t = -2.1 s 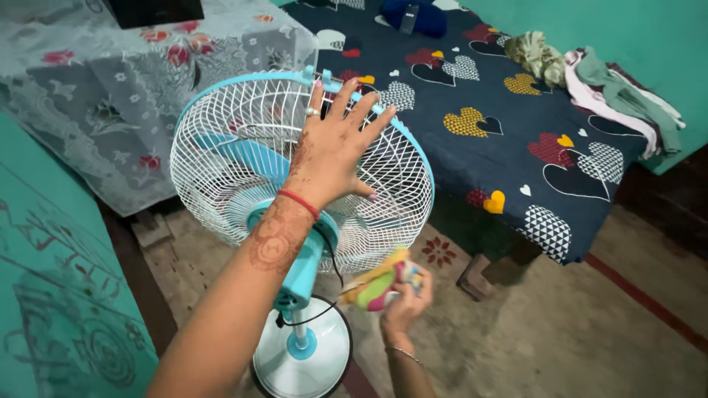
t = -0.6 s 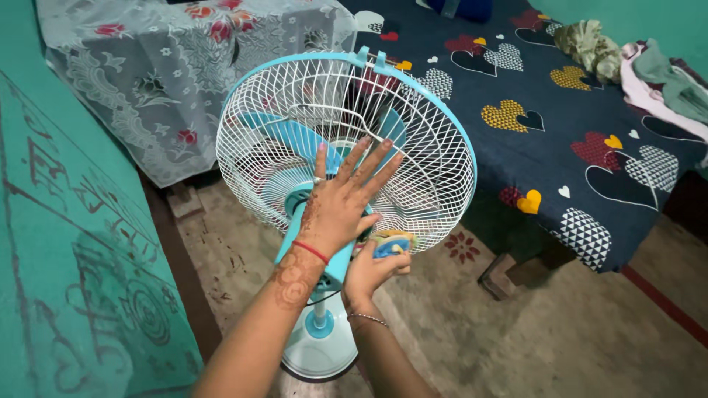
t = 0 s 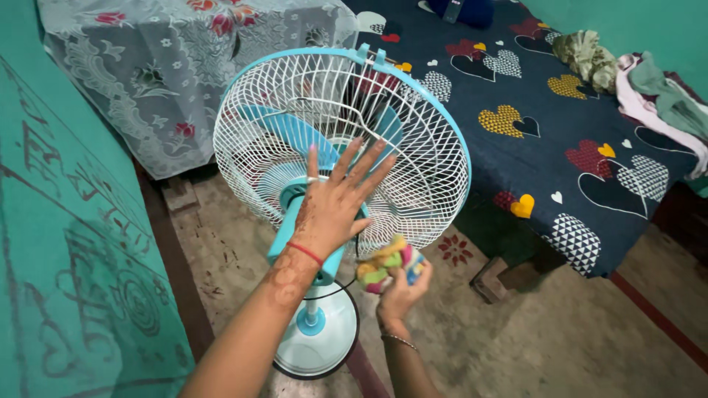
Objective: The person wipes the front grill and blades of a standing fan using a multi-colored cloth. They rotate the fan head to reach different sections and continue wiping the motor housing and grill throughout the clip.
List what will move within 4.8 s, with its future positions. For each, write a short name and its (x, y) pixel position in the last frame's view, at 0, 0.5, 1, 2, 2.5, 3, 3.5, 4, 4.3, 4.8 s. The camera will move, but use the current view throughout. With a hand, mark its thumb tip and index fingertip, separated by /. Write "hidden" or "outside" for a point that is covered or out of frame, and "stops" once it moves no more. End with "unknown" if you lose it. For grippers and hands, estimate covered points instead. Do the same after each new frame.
blue and white standing fan: (332, 177) (338, 183) (337, 181) (340, 170) (333, 165) (342, 161) stops
multi-colored cloth: (388, 265) (425, 254) (431, 241) (425, 228) (430, 221) (417, 218) (383, 211) (427, 236) (417, 226) (389, 218)
left hand: (371, 226)/(396, 159) (361, 226)/(302, 165) (356, 232)/(278, 186) (364, 209)/(293, 178) (380, 210)/(370, 168) (363, 216)/(400, 149) (376, 211)/(398, 149) (368, 213)/(397, 148) (354, 202)/(397, 147) (361, 208)/(396, 147)
right hand: (395, 267)/(412, 253) (421, 245)/(449, 238) (407, 231)/(450, 221) (414, 217)/(441, 209) (430, 209)/(451, 195) (404, 212)/(440, 206) (365, 212)/(395, 206) (437, 233)/(454, 223) (418, 218)/(433, 204) (371, 209)/(402, 216)

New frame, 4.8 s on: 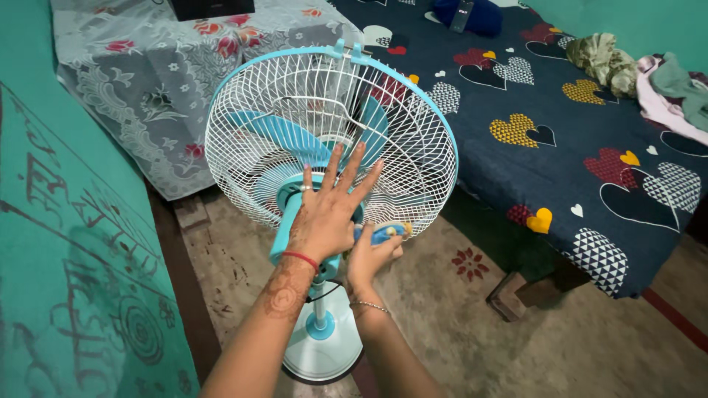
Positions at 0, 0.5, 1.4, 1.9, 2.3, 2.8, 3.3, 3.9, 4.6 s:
multi-colored cloth: (387, 232) (405, 261) (377, 241) (383, 268) (376, 262) (365, 252) (373, 275) (359, 274) (382, 274)
left hand: (350, 225)/(383, 161) (351, 227)/(383, 161) (348, 226)/(383, 161) (343, 217)/(384, 162) (347, 215)/(388, 164) (350, 220)/(385, 163) (345, 219)/(386, 163) (339, 214)/(386, 162) (365, 282)/(371, 256)
right hand: (369, 224)/(401, 231) (414, 260)/(429, 248) (360, 236)/(372, 228) (392, 268)/(392, 255) (383, 260)/(380, 248) (363, 245)/(365, 238) (384, 274)/(380, 261) (368, 271)/(348, 262) (377, 269)/(368, 254)

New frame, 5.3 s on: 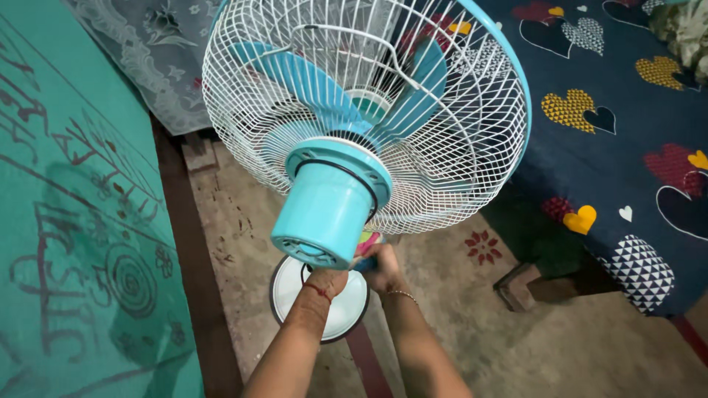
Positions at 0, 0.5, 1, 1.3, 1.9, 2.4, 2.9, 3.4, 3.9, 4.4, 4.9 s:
multi-colored cloth: (366, 250) (367, 260) (400, 244) (398, 236) (333, 188) (305, 183) (356, 166) (351, 147) (323, 140) (351, 131) (339, 134)
left hand: (357, 249)/(356, 241) (355, 253)/(354, 246) (387, 274)/(384, 262) (357, 270)/(344, 261) (265, 203)/(242, 186) (331, 198)/(295, 133) (358, 194)/(360, 142) (351, 170)/(362, 137) (333, 154)/(326, 119) (362, 176)/(400, 156) (323, 159)/(348, 129)
right hand: (368, 253)/(360, 248) (372, 256)/(371, 256) (406, 261)/(401, 230) (406, 253)/(404, 206) (353, 214)/(334, 158) (368, 159)/(330, 159) (366, 179)/(387, 152) (363, 179)/(376, 150) (362, 178)/(390, 146) (404, 88)/(429, 13) (348, 89)/outside

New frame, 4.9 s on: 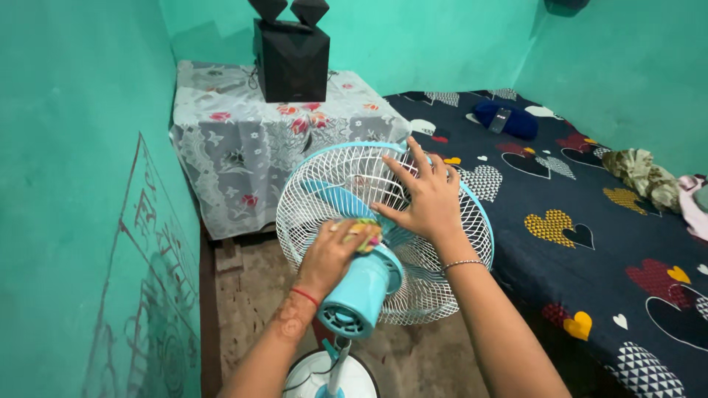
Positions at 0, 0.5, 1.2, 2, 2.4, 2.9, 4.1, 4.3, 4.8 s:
multi-colored cloth: (366, 234) (361, 225) (401, 247) (401, 283) (400, 291) (392, 293) (327, 240) (325, 257) (327, 257)
left hand: (355, 250)/(372, 231) (367, 234)/(345, 206) (408, 268)/(398, 244) (407, 294)/(412, 284) (403, 306)/(413, 291) (404, 319)/(405, 304) (324, 265)/(336, 236) (329, 275)/(328, 249) (334, 276)/(328, 249)
right hand: (374, 208)/(385, 159) (390, 203)/(400, 153) (421, 222)/(457, 183) (412, 246)/(455, 208) (422, 277)/(439, 248) (438, 313)/(441, 276) (378, 271)/(360, 245) (376, 273)/(356, 247) (372, 273)/(357, 245)

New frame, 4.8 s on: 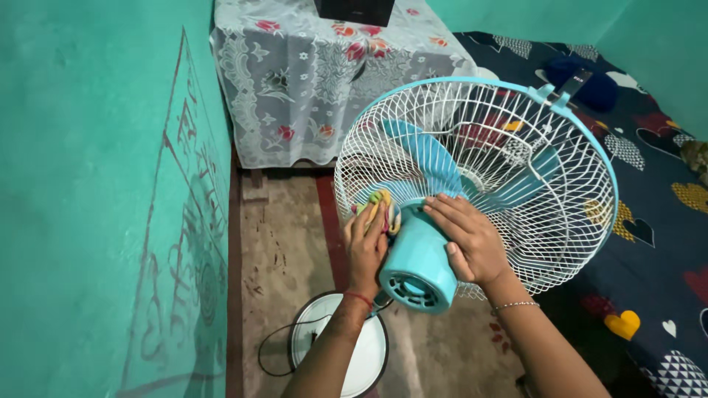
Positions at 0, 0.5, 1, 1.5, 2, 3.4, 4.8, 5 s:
multi-colored cloth: (379, 210) (381, 229) (377, 221) (443, 217) (452, 212) (434, 208) (385, 197) (400, 197)
left hand: (382, 232)/(384, 202) (389, 243)/(380, 218) (370, 221)/(373, 194) (448, 240)/(459, 207) (445, 227)/(463, 216) (429, 224)/(447, 200) (391, 196)/(391, 184) (403, 205)/(407, 187)
right hand: (444, 243)/(427, 206) (446, 239)/(429, 204) (436, 243)/(428, 203) (433, 251)/(463, 214) (433, 251)/(468, 219) (430, 236)/(459, 197) (435, 234)/(446, 199) (438, 235)/(447, 200)

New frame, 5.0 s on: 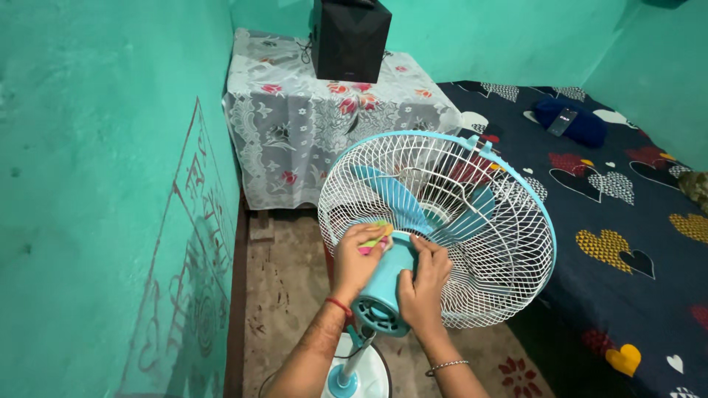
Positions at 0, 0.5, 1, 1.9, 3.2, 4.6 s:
multi-colored cloth: (376, 237) (363, 246) (385, 238) (401, 233) (408, 242) (449, 291)
left hand: (379, 243)/(382, 228) (369, 245)/(361, 243) (393, 244)/(379, 226) (371, 225)/(372, 221) (379, 226)/(385, 235) (383, 228)/(385, 236)
right hand: (408, 270)/(413, 238) (408, 267)/(413, 237) (413, 263)/(413, 242) (385, 251)/(380, 234) (394, 249)/(390, 237) (438, 284)/(452, 279)

